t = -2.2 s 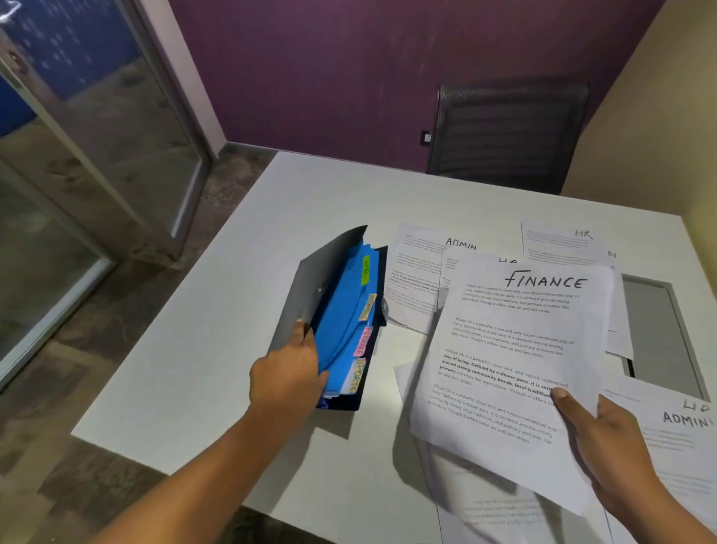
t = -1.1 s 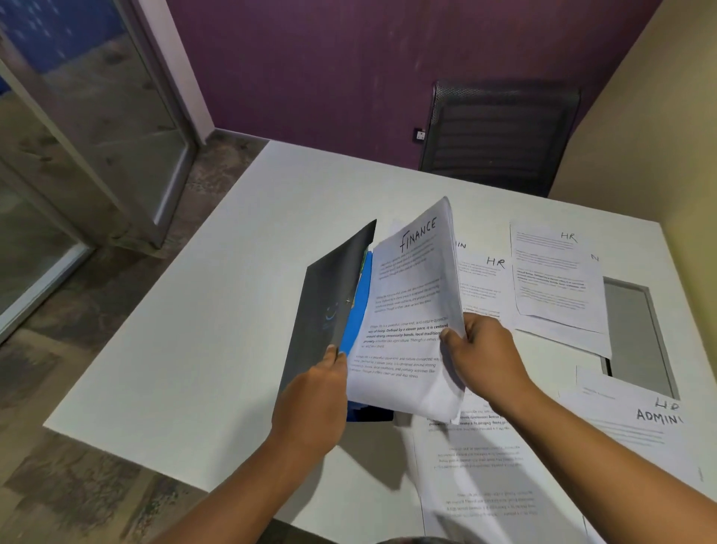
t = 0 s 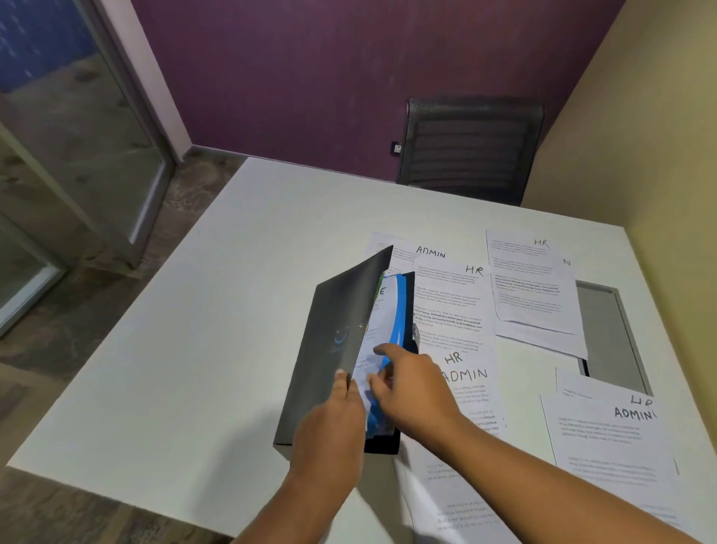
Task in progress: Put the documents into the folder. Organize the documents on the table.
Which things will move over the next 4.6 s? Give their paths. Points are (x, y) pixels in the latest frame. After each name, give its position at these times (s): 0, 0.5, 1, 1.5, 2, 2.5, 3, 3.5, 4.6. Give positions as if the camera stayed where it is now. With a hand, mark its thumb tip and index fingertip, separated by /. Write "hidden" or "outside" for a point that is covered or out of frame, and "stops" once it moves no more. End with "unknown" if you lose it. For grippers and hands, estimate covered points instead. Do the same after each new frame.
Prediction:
black expanding folder: (339, 350) (303, 359) stops
ADMIN sheet: (459, 471) (459, 471) (459, 471) (645, 473) (689, 471) outside outside outside outside
ADMIN sheet: (611, 460) (611, 460) (611, 460) (681, 506) outside outside (702, 458) outside (589, 391)
left hand: (353, 419)/(344, 360) (337, 446)/(347, 396) (403, 448)/(391, 426) (458, 468)/(407, 446) (450, 448)/(457, 462) (499, 434)/(504, 426) (539, 416)/(536, 419) (539, 443)/(557, 430) (465, 328)/(450, 321)
right hand: (371, 369)/(374, 343) (526, 465)/(522, 459) (587, 513)/(586, 501) (668, 510)/(694, 507) (694, 520)/(708, 524) (697, 474)/(694, 475) (639, 461)/(629, 455) (644, 457)/(640, 442) (586, 410)/(578, 403)

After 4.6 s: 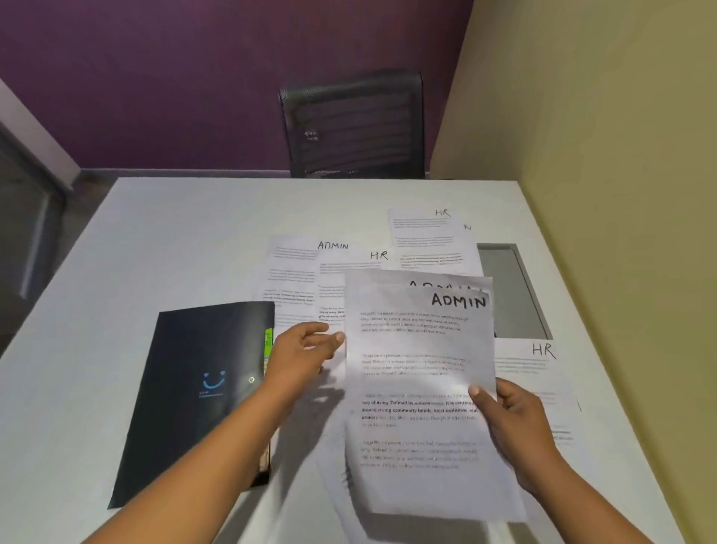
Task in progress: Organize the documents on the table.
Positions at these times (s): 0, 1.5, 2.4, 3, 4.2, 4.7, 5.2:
ADMIN sheet: (420, 280) (465, 265) (451, 238) (509, 352) hidden hidden hidden
ADMIN sheet: (423, 395) (432, 355) (456, 273) (530, 371) hidden hidden hidden
ADMIN sheet: (291, 280) (293, 177) (431, 418) (498, 396) (415, 331) (407, 317) (406, 324)
ADMIN sheet: (470, 249) (470, 249) (470, 249) (470, 249) (469, 310) (464, 318) (464, 320)
left hand: (343, 333)/(331, 327) (261, 186)/(267, 190) (380, 368)/(359, 336) (464, 406)/(462, 376) (386, 329)/(387, 326) (380, 320)/(378, 315) (380, 324)/(374, 321)
right hand: (470, 388)/(463, 382) (479, 377)/(467, 367) (531, 362)/(494, 355) (533, 403)/(536, 383) (507, 330)/(513, 328) (478, 321)/(491, 320) (484, 320)/(492, 318)

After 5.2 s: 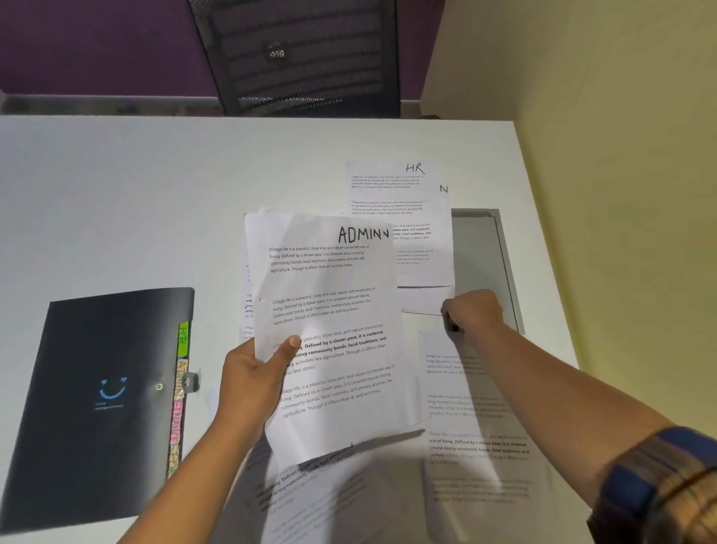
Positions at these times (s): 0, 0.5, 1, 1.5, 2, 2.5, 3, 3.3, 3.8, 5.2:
ADMIN sheet: hidden hidden hidden hidden (379, 253) (357, 230) (367, 245) (474, 239) hidden hidden
ADMIN sheet: hidden hidden hidden hidden (436, 285) (436, 245) (436, 261) (523, 291) hidden hidden
ADMIN sheet: (334, 334) (354, 355) (372, 385) (397, 355) (433, 314) (421, 288) (422, 301) (497, 325) hidden hidden
ADMIN sheet: (431, 297) (487, 296) (656, 288) (429, 433) (441, 479) (446, 481) (447, 489) (460, 437) (476, 434) (439, 363)
left hand: (296, 337)/(293, 329) (315, 352)/(312, 344) (325, 383)/(321, 371) (352, 431)/(364, 468) (356, 455)/(347, 518) (364, 474)/(379, 491) (387, 466)/(390, 442) (396, 452)/(398, 427) (429, 419)/(435, 403) (373, 405)/(371, 395)
right hand: (444, 312)/(454, 311) (543, 308)/(531, 311) outside (553, 521)/(552, 497) (520, 449)/(504, 422) (517, 461)/(505, 420) (529, 444)/(515, 424) (535, 431)/(533, 399) (519, 431)/(540, 411) (490, 408)/(481, 411)

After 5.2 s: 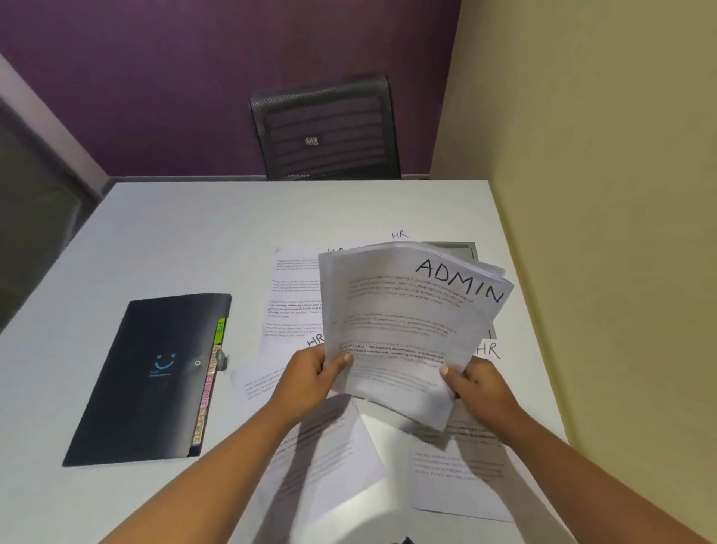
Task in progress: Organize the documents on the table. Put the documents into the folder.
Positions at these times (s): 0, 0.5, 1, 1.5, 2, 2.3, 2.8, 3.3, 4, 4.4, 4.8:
black expanding folder: (154, 376) (154, 376) (154, 376) (136, 375) (124, 370) (120, 374) (126, 374) (120, 370) (116, 372) (117, 368) (129, 365)
ADMIN sheet: (403, 331) (348, 378) (283, 388) (273, 400) (230, 365) (179, 346) (160, 336) (184, 338) (149, 366) (153, 360) (161, 341)
left hand: (350, 350)/(352, 353) (281, 406)/(289, 424) (192, 418)/(163, 408) (167, 434)/(181, 385) (104, 413)/(96, 370) (104, 414)/(111, 373) (119, 412)/(123, 369) (120, 414)/(109, 363) (134, 443)/(124, 368) (117, 404)/(121, 362) (115, 394)/(124, 359)
right hand: (444, 368)/(436, 369) (390, 391)/(382, 384) (321, 400)/(312, 409) (304, 423)/(296, 426) (261, 384)/(258, 385) (221, 362)/(206, 366) (201, 353)/(185, 366) (221, 359)/(210, 369) (190, 370)/(169, 396) (162, 369)/(173, 363) (163, 389)/(171, 353)

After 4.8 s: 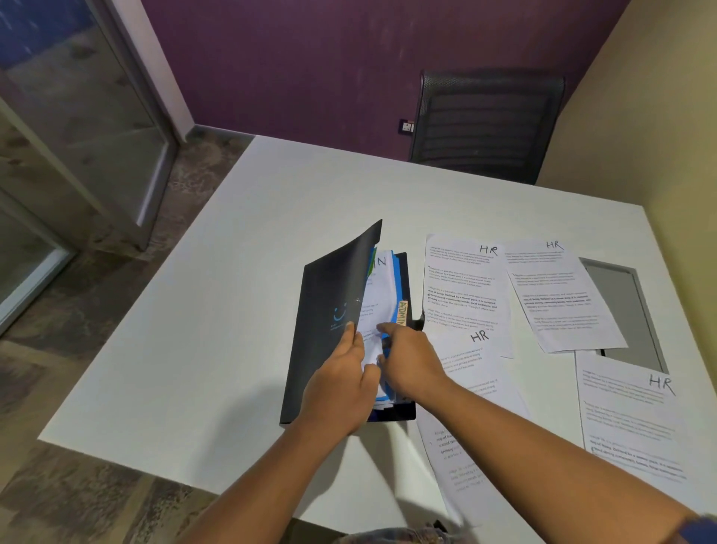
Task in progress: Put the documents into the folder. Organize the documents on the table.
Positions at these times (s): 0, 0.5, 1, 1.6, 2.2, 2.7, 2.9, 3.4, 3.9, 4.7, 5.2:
HR sheet: (465, 432) (465, 432) (465, 432) (488, 424) (493, 429) (506, 412) (494, 383) (507, 286) (497, 227) (452, 228) (409, 218)
HR sheet: (633, 426) (633, 426) (633, 426) (657, 452) (674, 454) (673, 421) (619, 405) (565, 394) (528, 327) (484, 311) (453, 307)
HR sheet: (560, 294) (560, 294) (560, 294) (560, 294) (560, 294) (560, 294) (560, 294) (560, 294) (579, 291) (601, 283) (495, 290)
left hand: (365, 354)/(360, 320) (401, 382)/(379, 343) (410, 405)/(387, 370) (465, 434)/(428, 426) (460, 430)/(442, 432) (463, 407)/(474, 422) (481, 386)/(488, 387) (501, 367)/(499, 359) (468, 307)/(472, 305) (432, 300)/(433, 296) (402, 298)/(403, 294)
right hand: (384, 357)/(381, 322) (441, 387)/(442, 367) (571, 468)/(568, 457) (676, 474)/(713, 489) (688, 488)/outside (700, 449)/(693, 451) (641, 425)/(631, 422) (587, 404)/(577, 396) (595, 317)/(593, 333) (637, 300)/(632, 303) (527, 307)/(524, 314)

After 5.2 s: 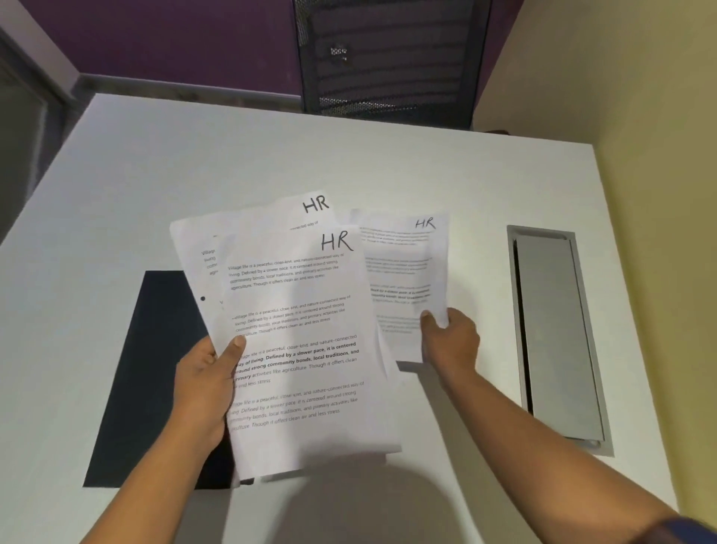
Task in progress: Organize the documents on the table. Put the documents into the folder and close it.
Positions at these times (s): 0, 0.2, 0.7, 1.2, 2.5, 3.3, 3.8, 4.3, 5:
HR sheet: (241, 224) (227, 227) (225, 226) (282, 268) (485, 232) hidden hidden hidden hidden
HR sheet: (305, 348) (295, 348) (282, 356) (331, 365) hidden hidden hidden hidden hidden
HR sheet: (403, 283) (391, 281) (438, 278) (475, 404) (490, 495) outside (502, 517) (471, 501) (413, 488)
left hand: (243, 338)/(248, 329) (235, 342)/(239, 331) (225, 345)/(228, 334) (317, 351)/(338, 347) (383, 423)/(398, 399) (430, 451)/(410, 386) (418, 431)/(429, 425) (389, 431)/(398, 424) (248, 439)/(196, 416)
right hand: (428, 312)/(428, 318) (398, 321)/(430, 324) (462, 320)/(469, 317) (499, 436)/(488, 416) (500, 443)/(502, 415) (521, 455)/(546, 415) (498, 458)/(513, 445) (535, 467)/(518, 469) (472, 460)/(458, 467)

